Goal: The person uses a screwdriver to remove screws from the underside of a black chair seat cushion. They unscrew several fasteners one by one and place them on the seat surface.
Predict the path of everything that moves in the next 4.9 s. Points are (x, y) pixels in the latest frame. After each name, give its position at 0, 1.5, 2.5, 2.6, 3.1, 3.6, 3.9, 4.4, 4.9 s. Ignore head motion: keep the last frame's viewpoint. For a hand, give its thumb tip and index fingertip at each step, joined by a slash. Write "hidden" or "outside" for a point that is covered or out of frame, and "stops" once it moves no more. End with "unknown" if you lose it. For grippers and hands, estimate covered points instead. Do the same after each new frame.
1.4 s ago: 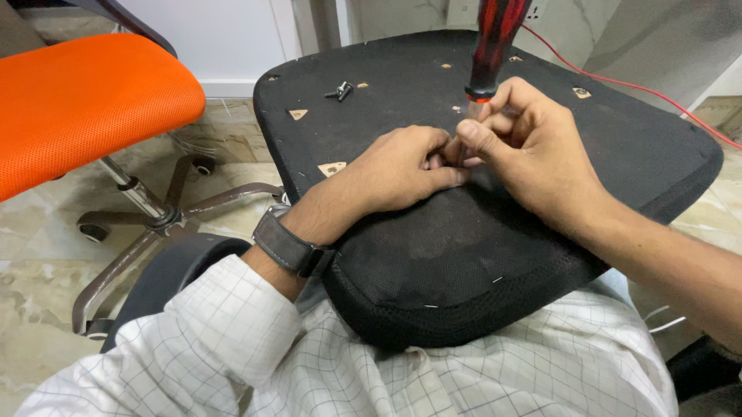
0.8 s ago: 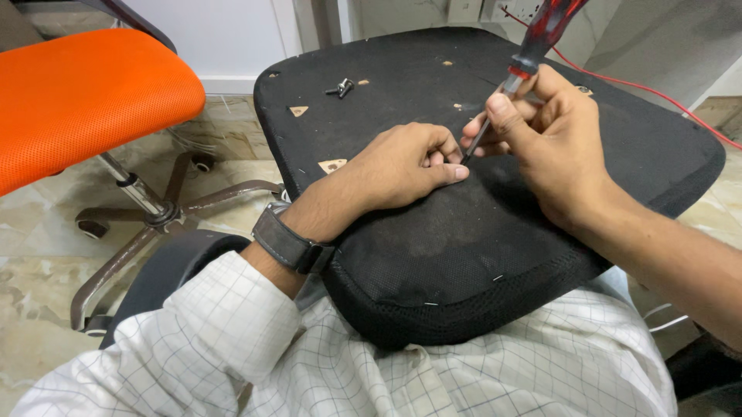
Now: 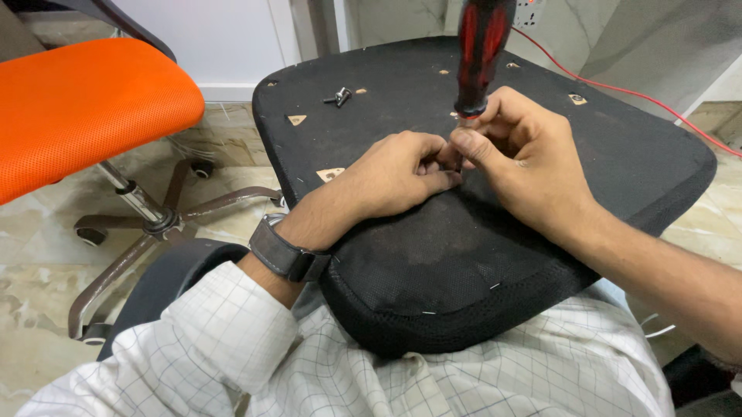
red and black screwdriver: (471, 103) (483, 98) (487, 102) (486, 101) (487, 106) (478, 104) (473, 107) (469, 99) (480, 105)
left hand: (455, 181)/(448, 173) (454, 187)/(446, 177) (452, 187)/(447, 179) (452, 188)/(445, 181) (471, 203)/(451, 183) stops
right hand: (461, 135)/(465, 132) (467, 138)/(468, 135) (469, 139)/(467, 125) (466, 139)/(466, 128) (467, 141)/(450, 144) (461, 139)/(461, 143) (459, 141)/(463, 148) (463, 141)/(457, 149) (460, 144)/(467, 144)

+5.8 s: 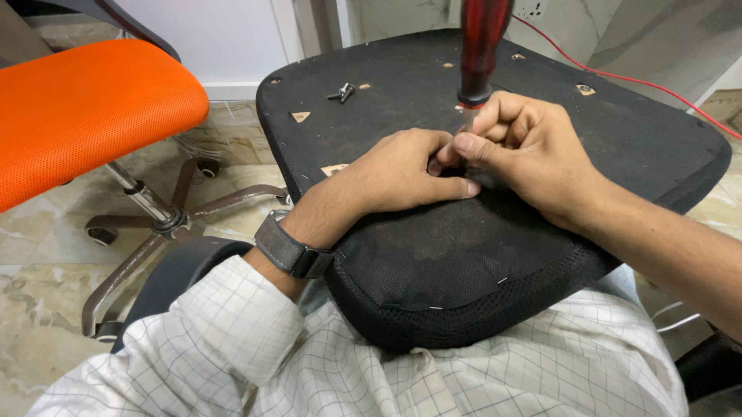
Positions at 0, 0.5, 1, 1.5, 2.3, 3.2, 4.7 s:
red and black screwdriver: (473, 94) (463, 85) (495, 78) (468, 102) (484, 93) (489, 98) (480, 84)
left hand: (472, 193)/(437, 179) (478, 195)/(441, 181) (466, 180)/(438, 177) (466, 176)/(444, 173) (465, 182)/(453, 170) (468, 179)/(455, 175) (466, 180)/(457, 169)
right hand: (463, 139)/(469, 139) (464, 131)/(452, 142) (474, 123)/(466, 112) (461, 141)/(463, 140) (471, 131)/(471, 130) (468, 130)/(461, 123) (473, 119)/(470, 118)

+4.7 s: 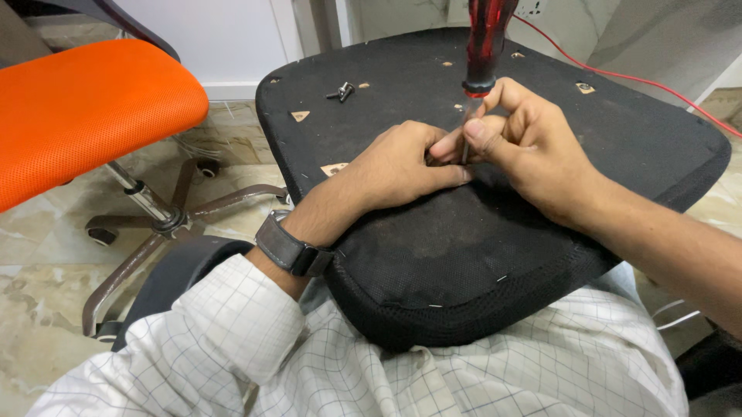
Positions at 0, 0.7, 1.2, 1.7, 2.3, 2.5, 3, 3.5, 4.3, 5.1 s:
red and black screwdriver: (479, 83) (477, 87) (484, 78) (496, 78) (475, 84) (487, 85) (480, 85) (479, 84) (477, 77) (488, 75)
left hand: (465, 180)/(456, 169) (463, 179)/(441, 176) (466, 176)/(445, 177) (467, 182)/(447, 175) (468, 179)/(442, 173) (465, 181)/(443, 171) (465, 179)/(452, 172) (465, 180)/(448, 172) stops
right hand: (472, 119)/(469, 118) (467, 133)/(470, 126) (476, 122)/(459, 117) (473, 119)/(481, 127) (469, 129)/(469, 124) (472, 125)/(474, 130) (467, 130)/(467, 130) (473, 126)/(457, 137) (474, 119)/(457, 131) (476, 121)/(456, 137)

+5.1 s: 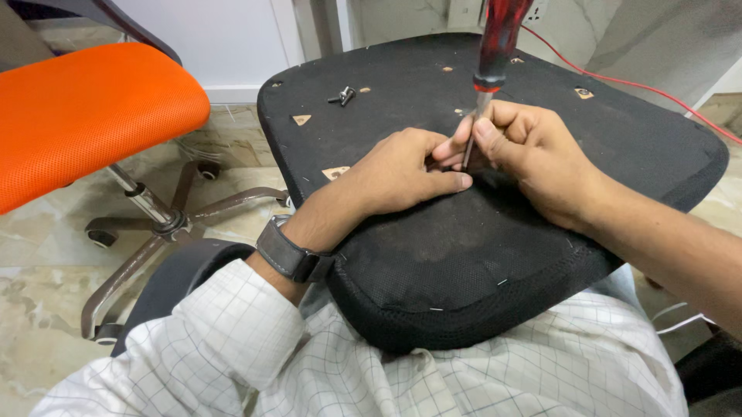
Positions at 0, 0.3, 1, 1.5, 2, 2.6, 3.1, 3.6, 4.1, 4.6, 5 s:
red and black screwdriver: (488, 80) (478, 89) (502, 88) (502, 82) (498, 95) (493, 94) (476, 92) (476, 99) (471, 93) (484, 91) (478, 82)
right hand: (476, 126)/(456, 141) (471, 128)/(459, 143) (473, 123)/(461, 132) (472, 116)/(468, 132) (471, 135)/(472, 110) (472, 131)/(476, 123) (468, 129)/(457, 132) (464, 139)/(475, 137) (468, 132)/(462, 139) (466, 137)/(475, 138) (465, 129)/(460, 138)

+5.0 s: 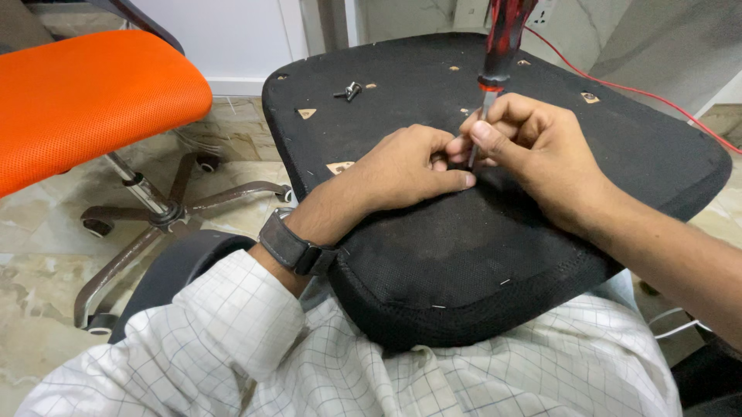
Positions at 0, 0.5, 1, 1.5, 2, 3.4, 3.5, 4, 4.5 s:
red and black screwdriver: (493, 79) (501, 92) (497, 96) (501, 90) (497, 86) (495, 92) (492, 94) (498, 91) (496, 88)
right hand: (477, 126)/(471, 135) (481, 129)/(477, 136) (477, 136)/(483, 135) (481, 128)/(476, 134) (479, 128)/(478, 128) (478, 131)/(484, 131) (477, 134)/(486, 138) (481, 128)/(479, 135) (483, 124)/(475, 133)

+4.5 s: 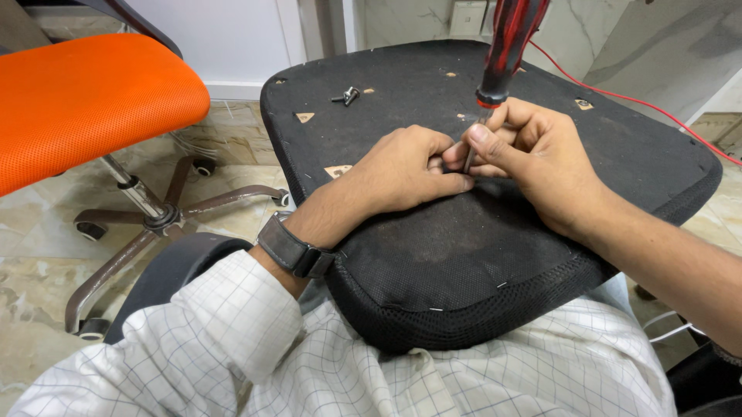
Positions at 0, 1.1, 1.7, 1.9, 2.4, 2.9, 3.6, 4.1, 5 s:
red and black screwdriver: (492, 95) (491, 101) (491, 87) (494, 94) (487, 90) (491, 92) (503, 94) (507, 90) (511, 91)

